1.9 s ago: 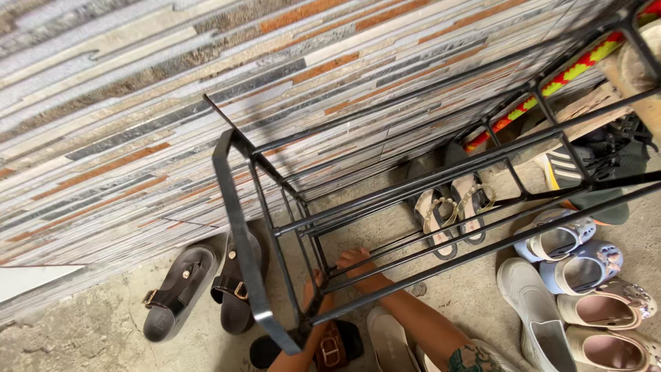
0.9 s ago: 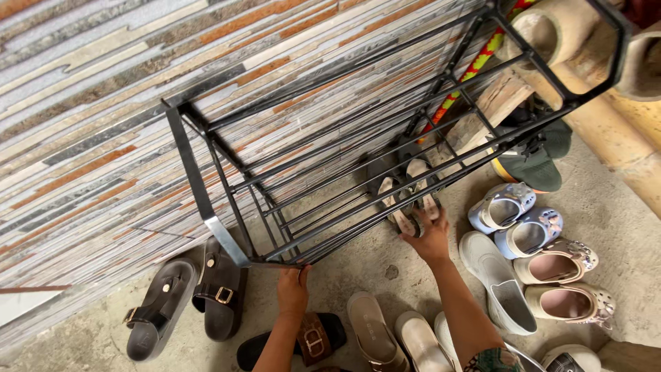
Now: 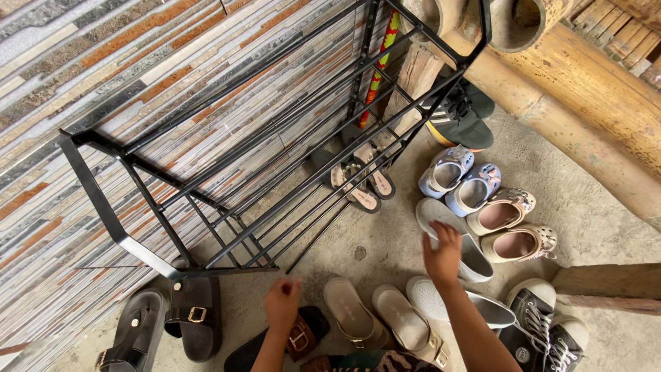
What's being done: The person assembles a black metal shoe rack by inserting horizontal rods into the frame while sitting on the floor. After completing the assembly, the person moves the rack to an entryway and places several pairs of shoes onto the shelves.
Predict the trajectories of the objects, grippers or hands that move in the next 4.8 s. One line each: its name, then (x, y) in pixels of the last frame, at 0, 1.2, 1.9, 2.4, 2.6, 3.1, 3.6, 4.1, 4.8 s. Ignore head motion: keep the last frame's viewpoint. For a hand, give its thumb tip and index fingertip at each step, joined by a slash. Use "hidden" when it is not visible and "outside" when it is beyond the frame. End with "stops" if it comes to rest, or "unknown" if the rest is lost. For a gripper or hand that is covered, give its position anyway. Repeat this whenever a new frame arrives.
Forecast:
black metal shoe rack: (289, 150) (321, 147) (310, 158) (307, 179) (303, 183) (294, 180) (295, 178) (282, 142) (282, 142)
black lace-up sneaker: (528, 323) (528, 323) (528, 323) (528, 323) (528, 323) (528, 323) (528, 323) (528, 323) (559, 357)
black lace-up sneaker: (564, 346) (564, 346) (564, 346) (564, 346) (564, 346) (564, 346) (564, 346) (564, 346) outside
left hand: (296, 280)/(289, 282) (283, 284)/(286, 282) (276, 281)/(286, 278) (281, 284)/(280, 276) (280, 286)/(281, 278) (276, 282)/(276, 276) (271, 282)/(276, 276) (278, 274)/(264, 273) (322, 294)/(322, 284)
right hand: (424, 235)/(430, 223) (320, 254)/(310, 249) (323, 252)/(306, 250) (310, 249)/(306, 247) (313, 252)/(304, 249) (312, 255)/(305, 251) (310, 260)/(305, 255) (506, 303)/(531, 303) (552, 364)/(576, 369)

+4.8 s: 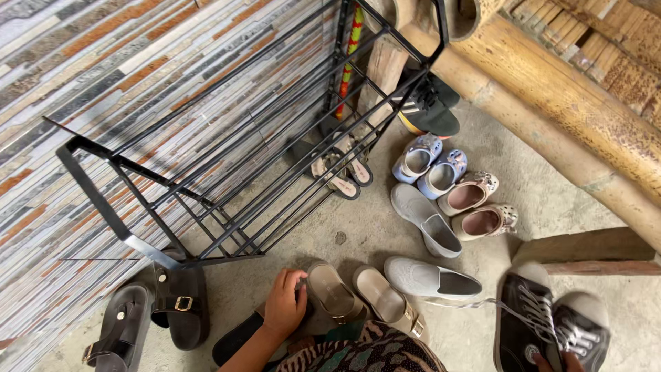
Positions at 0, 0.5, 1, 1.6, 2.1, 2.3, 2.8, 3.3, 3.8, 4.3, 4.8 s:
black lace-up sneaker: (525, 318) (331, 196) (297, 161) (308, 169) stops
black lace-up sneaker: (579, 333) (358, 175) (322, 138) (332, 155) stops
grey slip-on shoe: (432, 279) (432, 279) (432, 279) (432, 279) (402, 242) (385, 228) (391, 225) (320, 249) (240, 226) (243, 222) (243, 222)
grey slip-on shoe: (426, 220) (426, 220) (426, 220) (426, 220) (426, 220) (426, 220) (415, 205) (341, 212) (269, 198) (276, 197) (276, 197)
beige buckle sandal: (388, 302) (388, 302) (388, 302) (388, 302) (388, 302) (388, 302) (388, 302) (388, 302) (388, 302) (388, 302) (392, 283)
left hand: (305, 284)/(306, 275) (294, 297)/(295, 286) (292, 310)/(294, 301) (292, 298)/(283, 294) (348, 317)/(324, 312) (340, 319)/(322, 313) (330, 320)/(317, 330) (271, 277)/(247, 267) (270, 270)/(237, 256) (294, 273)/(257, 256) (354, 323)/(350, 314)
right hand: (523, 330)/(545, 332) (362, 207)/(366, 194) (336, 174)/(342, 164) (403, 221)/(410, 207) (404, 263)/(408, 264) (385, 245)/(388, 244) (416, 230)/(428, 221) (359, 247)/(365, 242) (275, 217)/(279, 212) (305, 260)/(295, 245) (399, 310)/(396, 302)

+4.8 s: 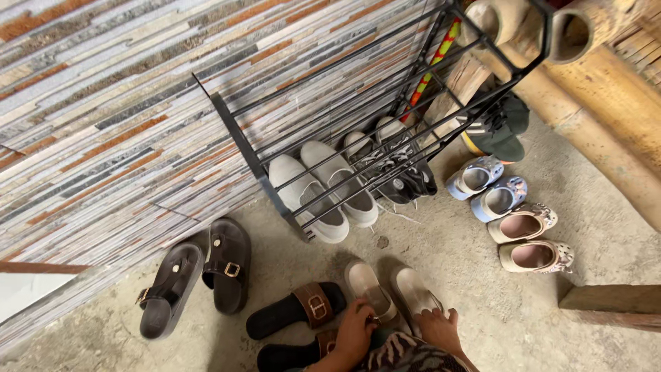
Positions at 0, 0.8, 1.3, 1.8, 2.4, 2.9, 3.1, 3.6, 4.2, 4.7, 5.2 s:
beige buckle sandal: (370, 291) (438, 282) (419, 150) (403, 120) (409, 121) stops
beige buckle sandal: (418, 298) (474, 254) (454, 117) (431, 83) (442, 97) stops
dark brown thong sandal: (170, 290) (170, 290) (170, 290) (170, 290) (170, 290) (170, 290) (174, 300) (203, 302) (278, 348) (427, 235) (398, 168)
dark brown thong sandal: (227, 266) (227, 266) (227, 266) (227, 266) (227, 266) (227, 266) (227, 266) (235, 281) (341, 320) (474, 211) (440, 162)
left hand: (375, 323)/(374, 312) (379, 276)/(372, 250) (372, 238)/(350, 200) (373, 237)/(352, 197) (373, 242)/(353, 203) (231, 291)/(220, 279) (182, 319)/(147, 318) (212, 333)/(202, 329) outside/(280, 364) (426, 270)/(406, 246) (407, 189)/(389, 181)
right hand: (420, 325)/(418, 317) (461, 285)/(460, 278) (442, 141)/(447, 133) (418, 102)/(415, 88) (419, 168)/(420, 146) (365, 277)/(360, 270) (288, 335)/(285, 316) (236, 332)/(271, 290) (392, 344)/(381, 315) (472, 268)/(492, 226) (438, 190)/(455, 157)

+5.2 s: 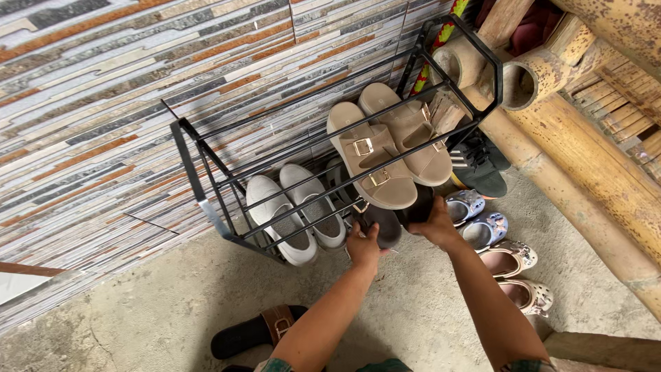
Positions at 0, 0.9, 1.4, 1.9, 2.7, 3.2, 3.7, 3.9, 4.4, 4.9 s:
black slide with brown buckle strap: (258, 332) (258, 332) (265, 357) (313, 338) (388, 251) (331, 190) (339, 193) stops
black slide with brown buckle strap: outside outside outside outside (292, 298) (281, 212) (293, 197) (291, 188) (289, 224) (289, 224)
light blue clog: (462, 208) (462, 208) (462, 208) (462, 208) (462, 208) (462, 208) (462, 208) (462, 208) (466, 233) (378, 216)
light blue clog: (482, 231) (482, 231) (482, 231) (482, 231) (482, 231) (482, 231) (482, 231) (482, 231) (496, 247) (441, 169)
left hand: (378, 227)/(362, 216) (325, 360)/(326, 358) outside outside/(342, 362) (359, 327)/(360, 303) (326, 218)/(325, 207) (325, 197)/(325, 195) (333, 197)/(327, 184) (371, 289)/(370, 265) (307, 285)/(304, 250)
right hand: (410, 230)/(431, 196) (359, 297)/(358, 285) (311, 369)/(282, 356) outside/(367, 367) (436, 302)/(450, 283) (353, 238)/(368, 228) (380, 251)/(379, 241) (444, 230)/(458, 217) (463, 249)/(478, 245) (446, 262)/(448, 233)

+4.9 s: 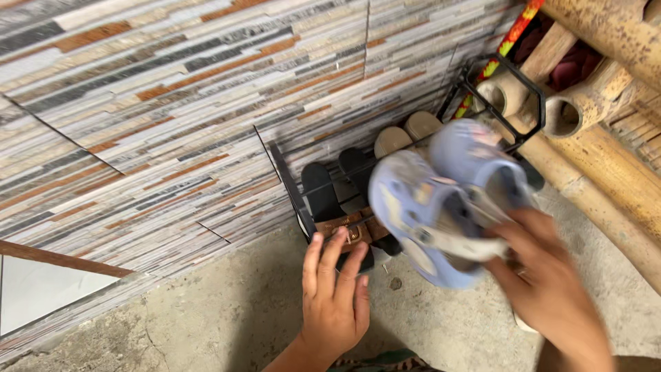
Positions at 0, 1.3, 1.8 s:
light blue clog: (426, 219) (336, 164) (336, 164)
light blue clog: (483, 178) (381, 139) (381, 139)
cream clog with charms: hidden (522, 271) (501, 259)
cream clog with charms: hidden (537, 305) (545, 266)
left hand: (363, 278)/(361, 246) (430, 306)/(439, 278) (423, 305)/(432, 279)
right hand: (488, 263)/(490, 237) (510, 279)/(532, 276) (522, 283)/(527, 270)

